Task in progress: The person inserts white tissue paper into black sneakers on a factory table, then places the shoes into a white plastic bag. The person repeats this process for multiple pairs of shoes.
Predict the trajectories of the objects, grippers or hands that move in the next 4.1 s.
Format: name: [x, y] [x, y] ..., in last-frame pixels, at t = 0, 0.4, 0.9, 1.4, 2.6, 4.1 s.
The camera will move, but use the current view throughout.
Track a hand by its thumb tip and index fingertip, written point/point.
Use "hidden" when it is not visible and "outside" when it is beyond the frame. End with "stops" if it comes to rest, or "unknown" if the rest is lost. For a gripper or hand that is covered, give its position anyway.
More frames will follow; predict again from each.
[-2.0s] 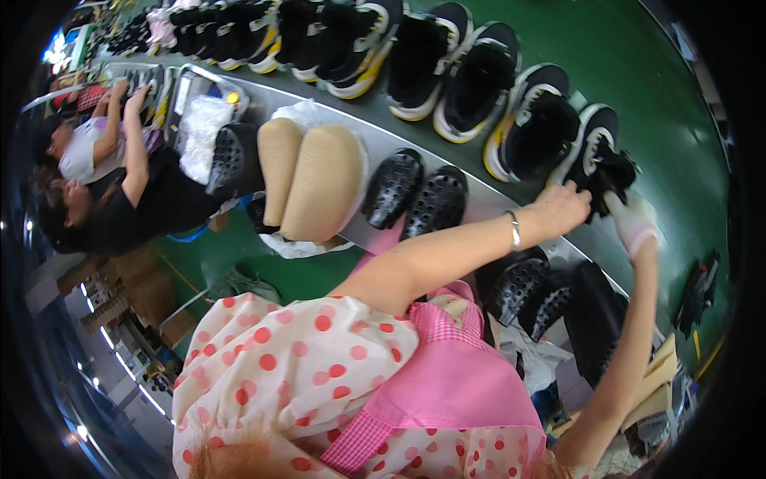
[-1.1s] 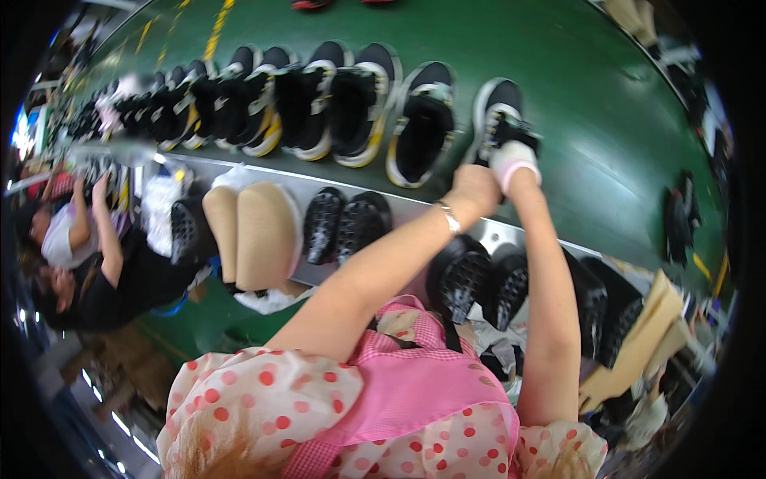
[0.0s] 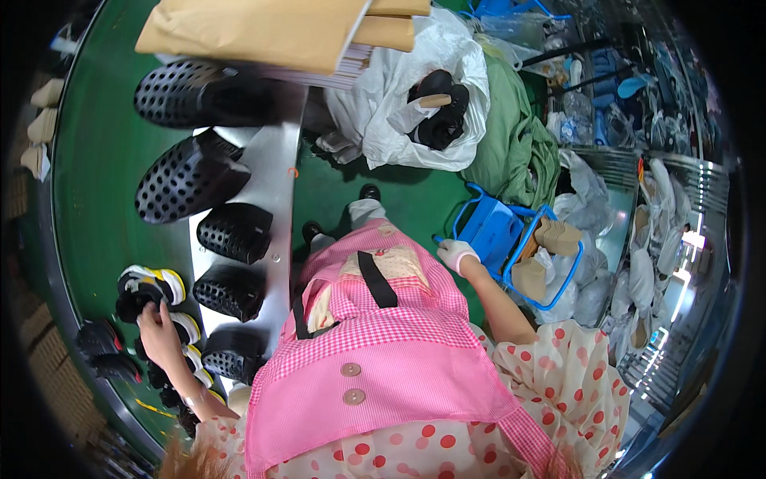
black sneaker with white and yellow sole: [150, 287] [144, 311] stops
tan cardboard shoe form with tissue: [429, 104] [429, 104] [414, 104] [436, 148] [237, 233] [424, 392]
left hand: [162, 305]/[151, 303] [377, 173]/[377, 147] [415, 115]/[408, 111] [410, 106]/[403, 99] [158, 244]/[166, 220] [434, 418]/[415, 413]
right hand: [439, 250]/[440, 248] [447, 219]/[445, 220] [482, 212]/[478, 211] [485, 106]/[474, 84] outside [99, 390]/[81, 396]

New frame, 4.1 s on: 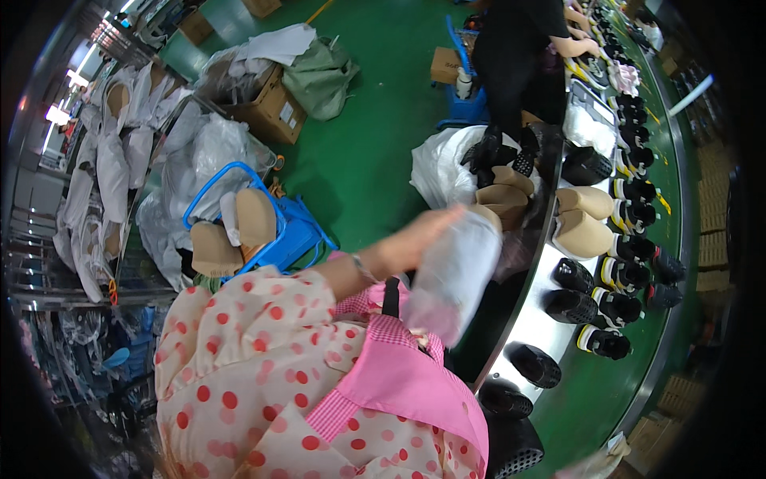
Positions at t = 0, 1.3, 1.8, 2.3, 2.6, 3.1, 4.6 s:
tan cardboard shoe form with tissue: [457, 273] [265, 187] [283, 144] [312, 166] [384, 224] [436, 333] outside
stack of white and brown paper sheets: [275, 46] [258, 31] [268, 35] [249, 70] [190, 177] [230, 436] outside
left hand: [460, 206]/[476, 225] [245, 209]/[258, 200] [258, 174]/[271, 172] [315, 221]/[309, 212] [410, 282]/[391, 276] [483, 346]/[459, 352] outside
right hand: [612, 443]/[626, 442] [291, 70]/[292, 51] [298, 50]/[295, 50] [270, 42]/[265, 42] [193, 133]/[187, 157] [192, 392]/[202, 402] outside

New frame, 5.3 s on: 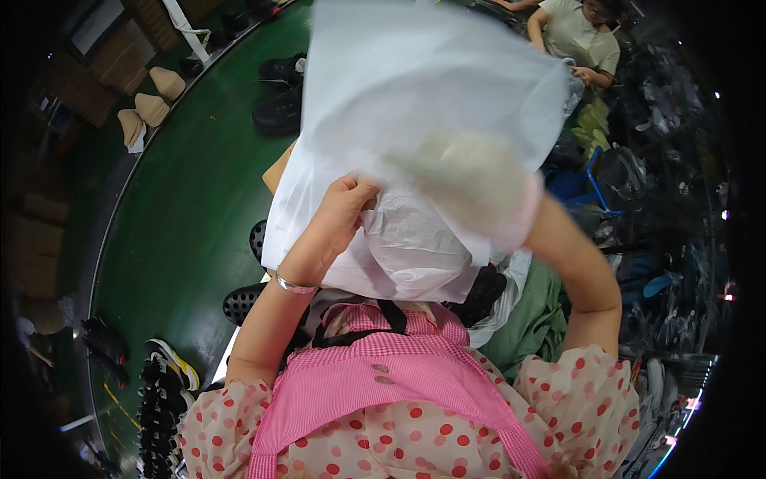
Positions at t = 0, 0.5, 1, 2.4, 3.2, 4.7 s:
tan cardboard shoe form with tissue: [409, 234] [416, 235] [423, 236] [396, 278] [378, 280] [400, 338]
single white tissue sheet: [425, 90] [415, 284] [462, 340] [417, 370] [415, 364] [417, 381]
left hand: [372, 174]/[384, 173] [372, 241]/[396, 209] [415, 280]/[423, 259] [377, 303]/[399, 286] [442, 328]/[445, 316] [369, 332]/[364, 316]
right hand: [427, 184]/[407, 161] [434, 365]/[424, 342] [445, 311]/[477, 261] [414, 344]/[428, 270] [406, 326]/[413, 286] [441, 343]/[456, 302]

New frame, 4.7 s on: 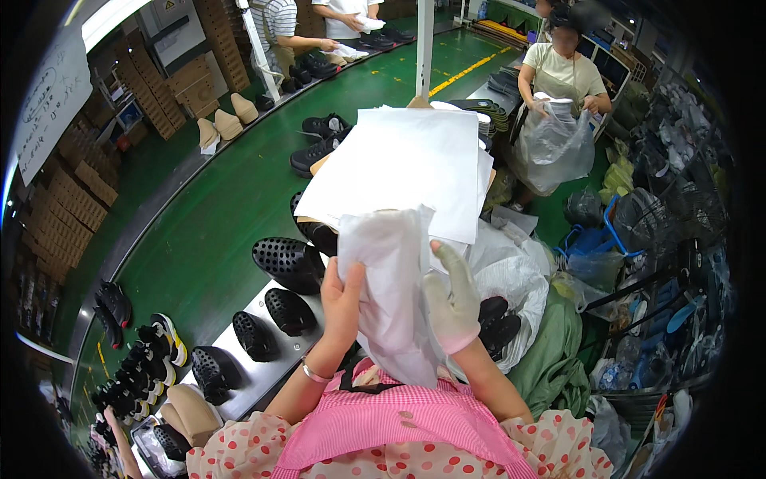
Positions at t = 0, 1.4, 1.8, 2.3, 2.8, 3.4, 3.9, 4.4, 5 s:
tan cardboard shoe form with tissue: [385, 275] [385, 276] [381, 256] [390, 267] [370, 265] [361, 264] [311, 243] [322, 253] [317, 239]
single white tissue sheet: [389, 287] [389, 290] [389, 275] [393, 284] [373, 283] [368, 282] [316, 247] [327, 255] [319, 241]
left hand: [360, 264]/[360, 257] [361, 258]/[337, 223] [368, 277]/[358, 245] [357, 278]/[368, 257] [330, 268]/[355, 256] [316, 268]/[347, 255] [286, 241]/[307, 229] [281, 243]/[316, 228] [277, 240]/[310, 220]
right hand: [422, 281]/[436, 245] [421, 264]/[413, 277] [412, 265]/[410, 267] [425, 249]/[413, 259] [403, 289]/[375, 281] [382, 303]/[375, 285] [350, 308]/[380, 245] [369, 264]/[365, 242] [361, 273]/[358, 264]

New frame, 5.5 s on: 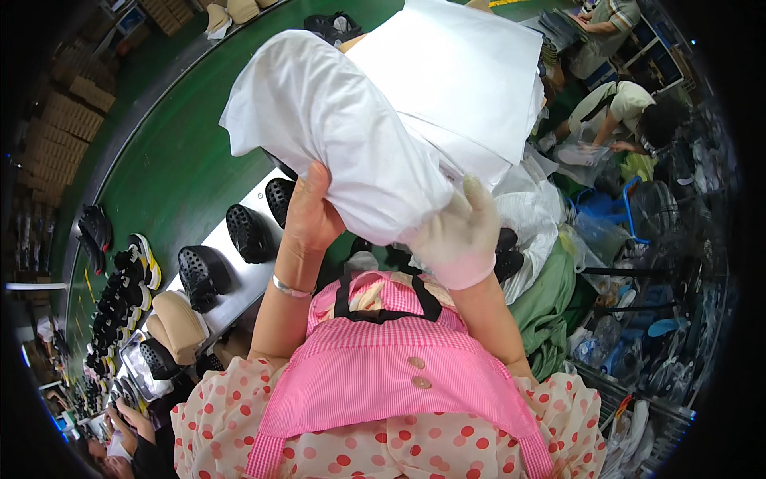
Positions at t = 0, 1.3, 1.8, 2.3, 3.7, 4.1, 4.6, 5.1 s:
tan cardboard shoe form with tissue: [341, 132] [413, 147] [427, 153] [379, 208] hidden hidden hidden hidden
single white tissue sheet: [345, 141] [407, 159] [424, 160] [381, 229] hidden hidden hidden hidden
bunch of white tissue sheets: hidden [234, 143] [234, 143] [234, 143] [248, 8] [466, 79] [453, 102] [446, 118]
left hand: [315, 164]/[344, 137] [339, 155]/[372, 154] [376, 192]/[369, 166] [326, 182]/[330, 204] [245, 21]/[244, 12] [429, 120]/[462, 106] [467, 95]/[476, 67] [446, 87]/[455, 61]
right hand: [414, 210]/[408, 187] [420, 186]/[416, 163] [445, 188]/[421, 174] [391, 230]/[393, 220] unknown

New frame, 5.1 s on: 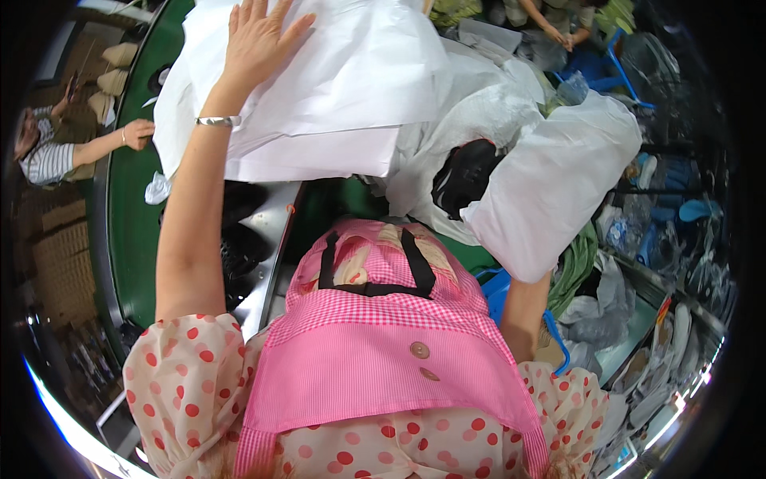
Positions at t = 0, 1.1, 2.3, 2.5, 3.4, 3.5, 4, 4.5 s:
tan cardboard shoe form with tissue: hidden [326, 220] [440, 232] [463, 237] [464, 244] [460, 245] [447, 274] [455, 303]
single white tissue sheet: hidden [326, 224] [440, 232] [463, 237] [464, 244] [460, 245] [447, 274] [455, 303]
bunch of white tissue sheets: [329, 66] [307, 55] stops
left hand: [310, 28]/outside [298, 294]/[308, 262] [430, 259]/[438, 245] [453, 257]/[458, 245] [461, 208]/[469, 192] [461, 205]/[461, 198] [452, 202]/[460, 174] [468, 169]/[480, 155]

